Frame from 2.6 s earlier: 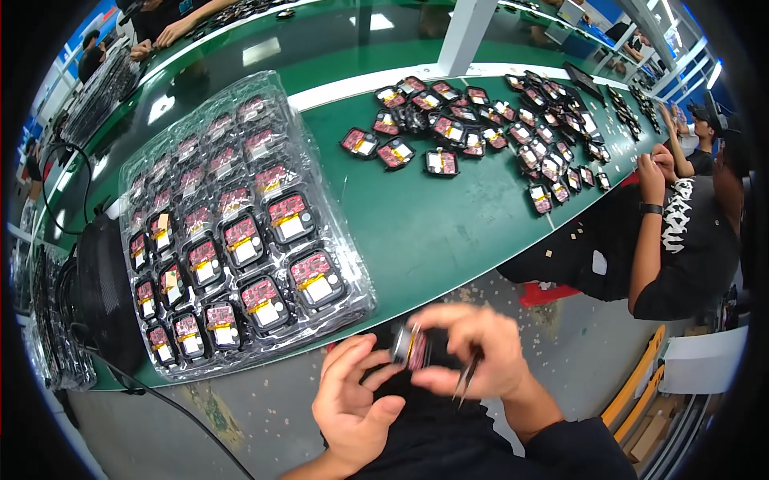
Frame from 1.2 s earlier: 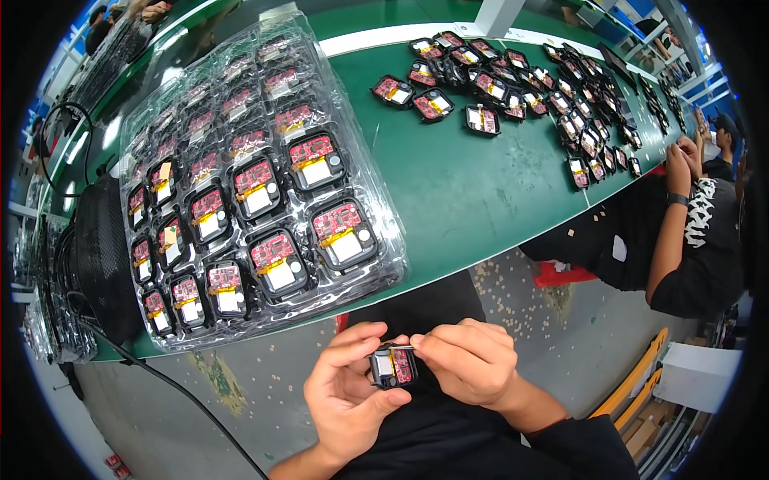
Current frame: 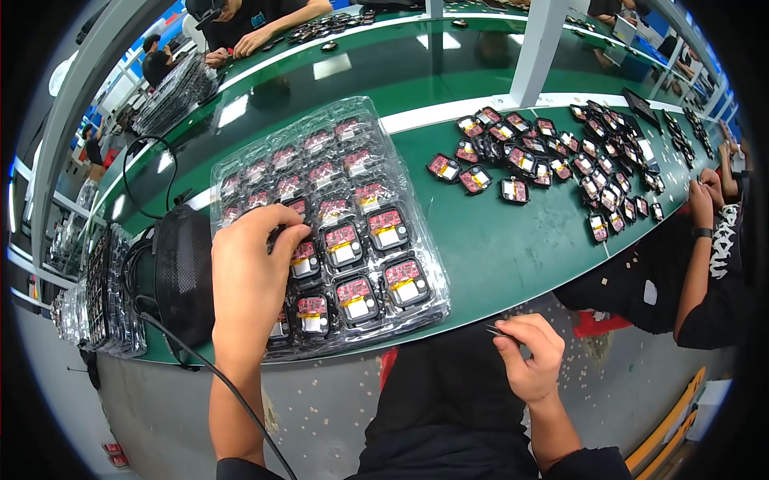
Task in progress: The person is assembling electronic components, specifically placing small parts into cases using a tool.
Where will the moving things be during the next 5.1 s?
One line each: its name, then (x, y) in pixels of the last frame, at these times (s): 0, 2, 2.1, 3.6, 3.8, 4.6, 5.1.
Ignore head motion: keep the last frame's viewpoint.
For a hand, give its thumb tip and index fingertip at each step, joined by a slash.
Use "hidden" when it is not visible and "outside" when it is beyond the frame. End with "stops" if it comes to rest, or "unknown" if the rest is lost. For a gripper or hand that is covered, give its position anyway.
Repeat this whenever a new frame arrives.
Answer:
metal tweezers: (502, 332) (473, 362) (473, 362) (461, 368) (460, 365) (495, 261) (502, 214)
black watch case with red circuit board: (598, 227) (440, 376) (440, 377) (441, 378) (441, 376) (337, 197) (336, 197)
left hand: (300, 231)/(292, 219) (442, 399)/(423, 350) (443, 400)/(424, 351) (448, 403)/(430, 354) (448, 401)/(428, 353) (342, 215)/(330, 200) (309, 247)/(333, 201)
right hand: (493, 338)/(501, 324) (478, 370)/(468, 354) (478, 371)/(467, 356) (478, 372)/(466, 362) (473, 371)/(464, 359) (493, 261)/(493, 246) (498, 226)/(513, 202)

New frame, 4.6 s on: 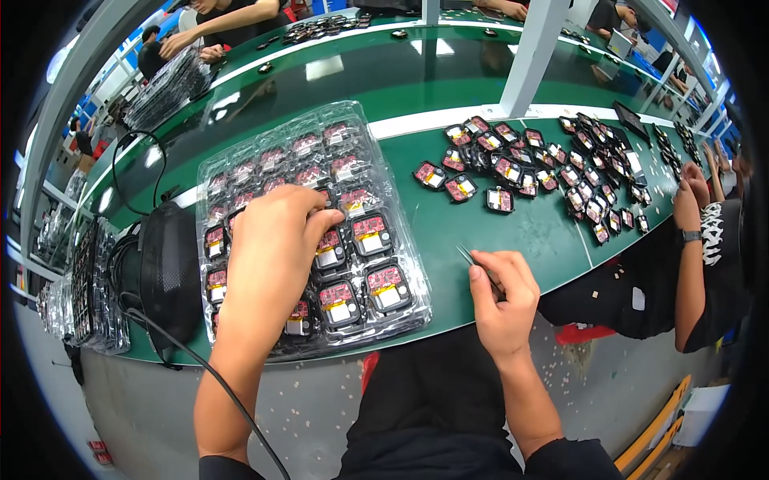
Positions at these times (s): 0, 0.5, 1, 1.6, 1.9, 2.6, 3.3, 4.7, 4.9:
metal tweezers: (478, 269) (486, 221) (490, 294) (494, 295) (497, 294) (493, 295) (494, 295) (503, 358) (487, 404)
black watch case with red circuit board: (500, 200) (495, 200) (491, 268) (493, 268) (494, 269) (492, 269) (493, 270) (470, 320) (443, 368)
left hand: (326, 218)/(315, 203) (293, 250)/(318, 204) (256, 243)/(246, 218) (237, 243)/(244, 223) (241, 243)/(246, 229) (279, 227)/(282, 209) (241, 238)/(245, 215) (286, 292)/(275, 258) (413, 402)/(403, 365)
right hand: (476, 268)/(476, 253) (482, 234)/(498, 211) (485, 290)/(497, 274) (488, 293)/(499, 276) (487, 290)/(499, 274) (487, 291)/(499, 276) (487, 292)/(498, 276) (452, 349)/(488, 311) (432, 402)/(464, 352)

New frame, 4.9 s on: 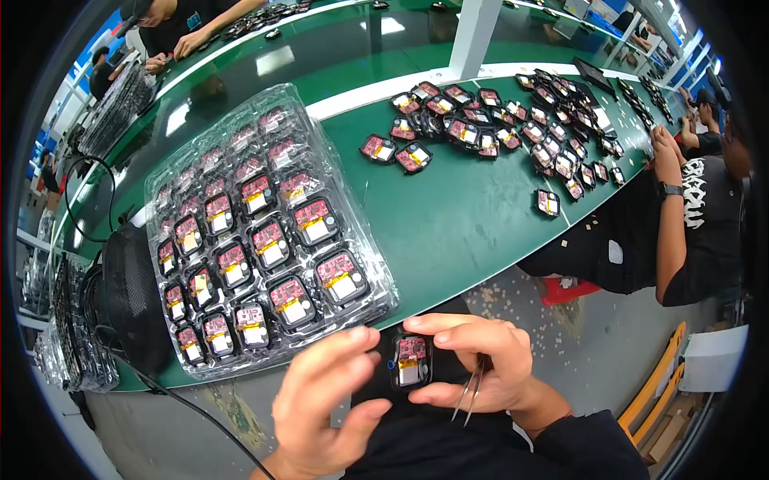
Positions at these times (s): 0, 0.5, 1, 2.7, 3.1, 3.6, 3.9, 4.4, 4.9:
metal tweezers: (470, 391) (428, 386) (394, 367) (441, 313) (456, 308) (474, 302) (474, 302) (480, 288) (476, 296)
black watch case with red circuit board: (411, 360) (364, 386) (373, 386) (304, 397) (155, 223) (165, 217) (168, 216) stops
left hand: (387, 398)/(366, 362) (388, 416)/(323, 361) (379, 422)/(337, 352) (329, 429)/(268, 366) (163, 228)/(149, 219) (162, 230)/(165, 211) (159, 234)/(164, 219) (164, 229)/(166, 219) (168, 227)/(165, 220)
right hand: (410, 394)/(433, 338) (402, 406)/(410, 360) (412, 367)/(405, 356) (435, 321)/(434, 306) (448, 310)/(452, 298) (465, 303)/(468, 289) (465, 305)/(468, 292) (473, 289)/(478, 275) (469, 299)/(472, 285)

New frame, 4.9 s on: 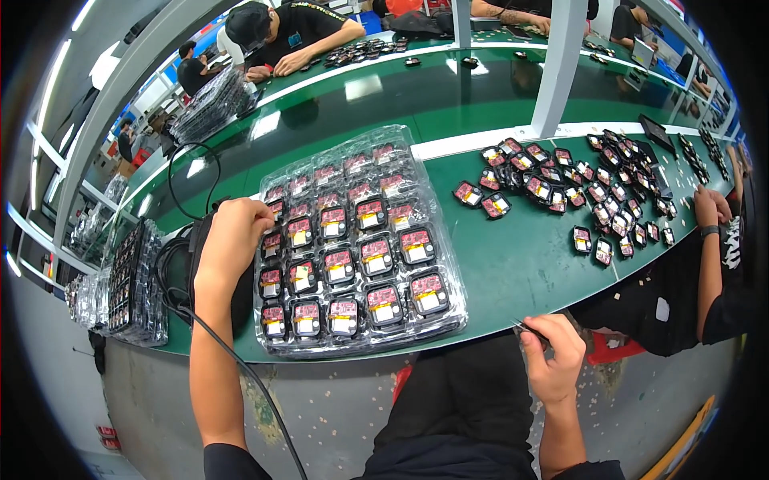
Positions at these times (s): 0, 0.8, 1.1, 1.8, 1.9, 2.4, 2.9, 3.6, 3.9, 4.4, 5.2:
metal tweezers: (530, 330) (535, 334) (579, 275) (553, 303) (539, 347) (515, 387) (482, 382) (482, 379) (480, 379) (479, 379) hidden
black watch case with red circuit board: (582, 240) (582, 240) (582, 240) (539, 278) (509, 332) (491, 379) (460, 383) (460, 378) (459, 377) (462, 379) (408, 251)
left hand: (269, 222)/(267, 216) (277, 213)/(276, 210) (253, 242)/(252, 222) (485, 407)/(495, 411) (481, 389)/(490, 381) (483, 394)/(497, 378) (467, 417)/(445, 371) (462, 413)/(445, 363) (462, 407)/(446, 360) (471, 412)/(451, 365) (427, 286)/(384, 226)
right hand: (523, 331)/(528, 319) (530, 334)/(535, 323) (571, 280)/(584, 263) (536, 296)/(549, 293) (506, 352)/(515, 347) (491, 395)/(487, 386) (485, 386)/(490, 371) (483, 384)/(489, 372) (484, 384)/(489, 371) (482, 384)/(486, 372) (428, 464)/outside

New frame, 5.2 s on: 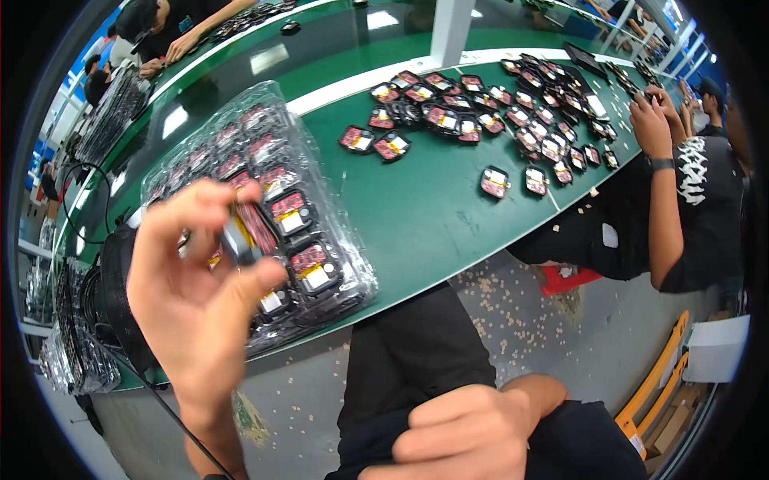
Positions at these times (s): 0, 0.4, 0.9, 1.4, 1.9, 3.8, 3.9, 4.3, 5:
metal tweezers: hidden hidden (407, 471) (411, 354) (392, 346) (395, 346) (395, 346) (391, 348) (485, 202)
black watch case with red circuit board: (249, 232) (263, 172) (279, 211) (352, 362) (368, 365) (368, 365) (368, 366) (366, 367) (236, 245)
left hand: (287, 269)/(215, 208) (281, 192)/(265, 143) (286, 241)/(257, 167) (379, 417)/(322, 319) (391, 411)/(347, 343) (395, 399)/(353, 338) (394, 398)/(351, 337) (390, 396)/(349, 332) (276, 268)/(232, 219)
right hand: outside outside outside (415, 360)/(419, 336) (400, 350)/(401, 337) (403, 346)/(403, 336) (402, 346)/(402, 337) (403, 346)/(397, 340) (482, 206)/(499, 185)

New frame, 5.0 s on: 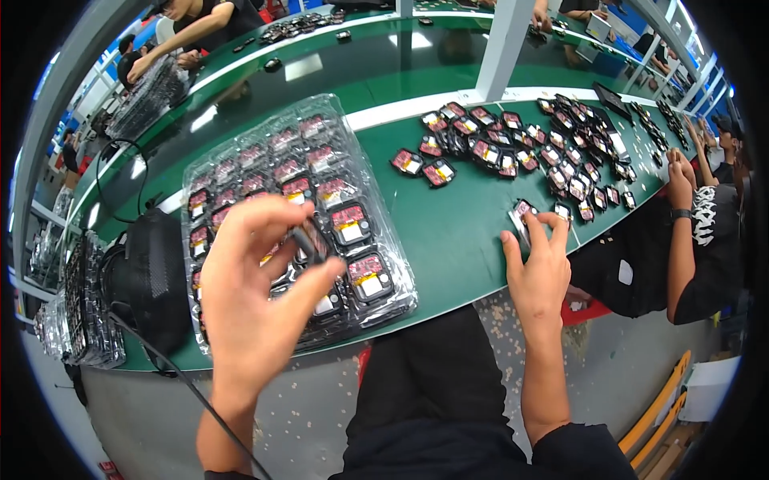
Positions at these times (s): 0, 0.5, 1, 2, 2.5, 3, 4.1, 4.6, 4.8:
metal tweezers: (519, 232) (509, 249) (500, 254) (461, 399) (452, 368) (441, 352) (436, 360) (470, 336) (460, 341)
black watch case with red circuit board: (309, 240) (340, 178) stops
black watch case with red circuit board: (524, 212) (513, 229) (501, 239) (431, 377) (417, 365) (416, 362) (415, 366) (324, 367) (226, 228)
left hand: (340, 267)/(307, 215) (350, 193)/(339, 176) (334, 189)/(340, 174) (394, 348)/(430, 327) (395, 387)/(404, 334) (409, 386)/(403, 333) (413, 392)/(404, 339) (346, 410)/(291, 343) (240, 250)/(215, 230)
right hand: (516, 234)/(532, 217) (505, 250)/(518, 232) (494, 259)/(504, 244) (443, 382)/(450, 364) (443, 381)/(451, 359) (454, 356)/(452, 344) (445, 364)/(446, 352) (462, 343)/(470, 326) (456, 347)/(465, 333)

